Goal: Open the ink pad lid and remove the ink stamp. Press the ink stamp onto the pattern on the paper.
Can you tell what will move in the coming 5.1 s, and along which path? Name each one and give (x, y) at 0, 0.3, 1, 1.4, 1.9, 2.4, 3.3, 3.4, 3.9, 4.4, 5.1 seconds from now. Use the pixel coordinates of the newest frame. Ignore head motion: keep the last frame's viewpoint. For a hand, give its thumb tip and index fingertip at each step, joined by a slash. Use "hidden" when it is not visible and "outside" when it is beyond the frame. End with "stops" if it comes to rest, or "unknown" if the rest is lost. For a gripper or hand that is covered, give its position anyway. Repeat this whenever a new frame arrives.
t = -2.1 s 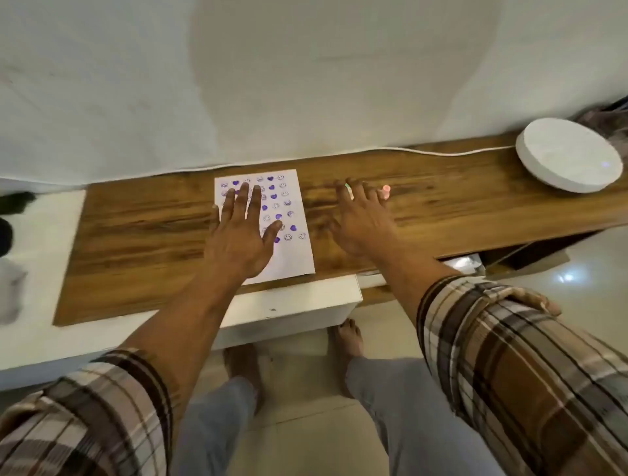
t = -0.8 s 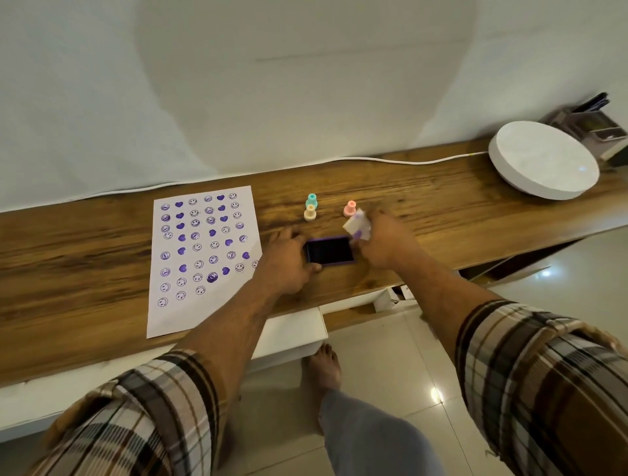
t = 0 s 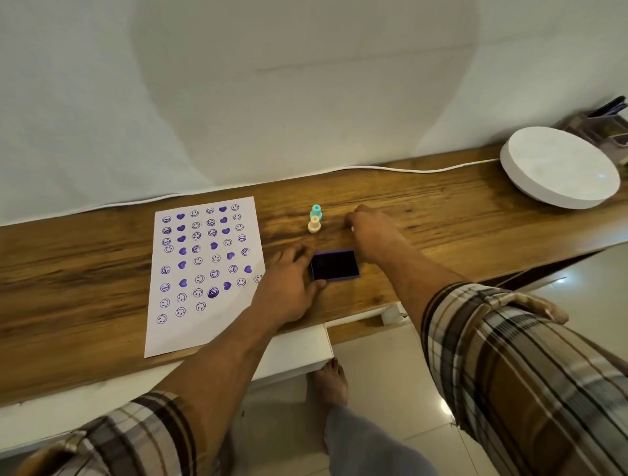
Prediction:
small pink stamp: (344, 227) (339, 231) (329, 230) (330, 260) (329, 264) (331, 251) (210, 302) (210, 302) (219, 281) (229, 259) (260, 240)
small pink stamp cap: (338, 229) (330, 231) (317, 230) (291, 257) (294, 258) (270, 246) (171, 273) (171, 273) (173, 275) (176, 269) (251, 237)
left hand: (327, 280)/(311, 243) (326, 248)/(307, 213) (317, 232)/(316, 223) (293, 265)/(294, 250) (294, 266)/(292, 253) (269, 252)/(264, 241) (175, 281)/(170, 273) (175, 280)/(170, 273) (178, 283)/(170, 274) (183, 281)/(182, 266) (249, 247)/(251, 235)
right hand: (355, 238)/(349, 221) (330, 233)/(332, 223) (330, 232)/(332, 222) (335, 264)/(327, 249) (334, 274)/(325, 255) (330, 255)/(328, 241) (214, 301)/(208, 289) (214, 302)/(209, 290) (223, 309)/(213, 299) (231, 264)/(234, 254) (260, 248)/(259, 233)

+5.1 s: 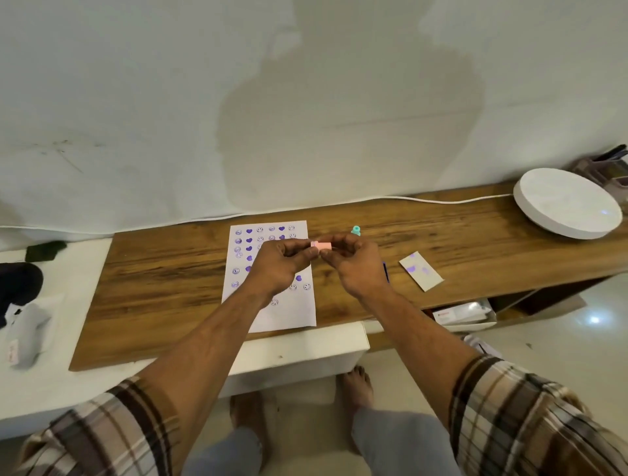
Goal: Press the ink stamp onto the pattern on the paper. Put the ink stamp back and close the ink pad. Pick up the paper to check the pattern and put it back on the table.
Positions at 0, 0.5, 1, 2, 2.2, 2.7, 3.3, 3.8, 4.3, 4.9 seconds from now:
white paper with purple stamped pattern: (257, 270) (257, 270) (257, 270) (257, 270) (257, 270) (257, 270) (257, 270) (262, 270) (260, 245) outside
ink-stained white ink pad lid: (420, 271) (420, 271) (410, 268) (389, 262) (367, 271) (369, 273) (366, 273) (371, 274) stops
small pink stamp: (324, 246) (331, 254) (379, 243) stops
small pink stamp cap: (315, 244) (329, 254) (349, 250) (381, 245) stops
left hand: (316, 251)/(316, 243) (330, 258)/(328, 246) (339, 285)/(329, 257) (356, 286)/(347, 258) (355, 285)/(347, 258) (355, 286)/(346, 259) (336, 279)/(328, 255) (230, 281)/(229, 283) (236, 252)/(235, 249) (44, 10)/outside
right hand: (323, 252)/(322, 242) (337, 257)/(333, 252) (385, 253)/(379, 236) (393, 276)/(392, 247) (371, 279)/(363, 255) (376, 282)/(365, 262) (364, 283)/(358, 257) (291, 288)/(298, 277) (302, 258)/(311, 257) (402, 118)/(391, 83)

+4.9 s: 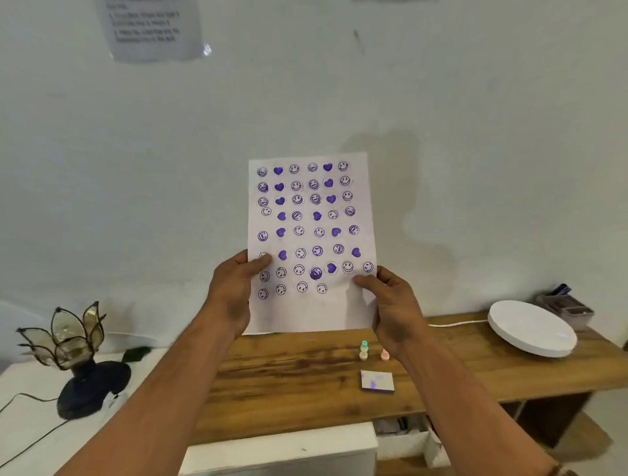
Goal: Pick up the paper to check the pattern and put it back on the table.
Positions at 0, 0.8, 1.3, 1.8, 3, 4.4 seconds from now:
white paper with purple stamped pattern: (310, 242) (319, 240) (309, 277) (305, 275) (301, 317) (296, 380)
left hand: (271, 259)/(277, 250) (264, 244)/(270, 232) (264, 283)/(265, 272) (260, 293)/(257, 275) (266, 336)/(264, 328) (275, 390)/(268, 384)
right hand: (354, 280)/(352, 269) (381, 263)/(380, 250) (360, 298)/(368, 262) (355, 304)/(364, 268) (339, 346)/(343, 328) (321, 390)/(334, 381)

